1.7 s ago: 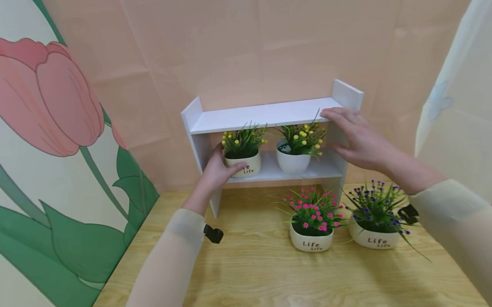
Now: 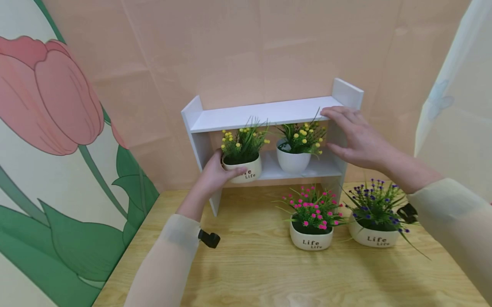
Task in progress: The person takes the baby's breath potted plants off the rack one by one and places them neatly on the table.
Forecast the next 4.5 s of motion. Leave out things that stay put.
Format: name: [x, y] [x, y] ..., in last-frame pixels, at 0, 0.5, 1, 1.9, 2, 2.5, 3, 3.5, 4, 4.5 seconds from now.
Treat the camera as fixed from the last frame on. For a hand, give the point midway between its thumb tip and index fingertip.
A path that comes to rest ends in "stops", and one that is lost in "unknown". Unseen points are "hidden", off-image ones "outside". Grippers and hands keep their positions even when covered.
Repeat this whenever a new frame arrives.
yellow-flowered plant in oval cream "Life" pot: [242, 159] [239, 165] [237, 178] [249, 207] [251, 208] [256, 218] [256, 224] stops
left hand: [246, 157] [243, 165] [241, 179] [253, 206] [255, 208] [259, 217] [259, 221] [259, 223] [254, 216] [248, 193]

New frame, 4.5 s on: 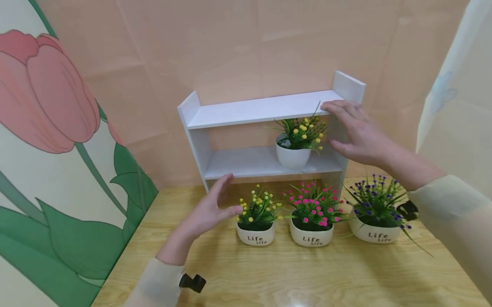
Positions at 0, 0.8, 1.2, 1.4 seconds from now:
left hand: [247, 191] [271, 156] [277, 149] unknown

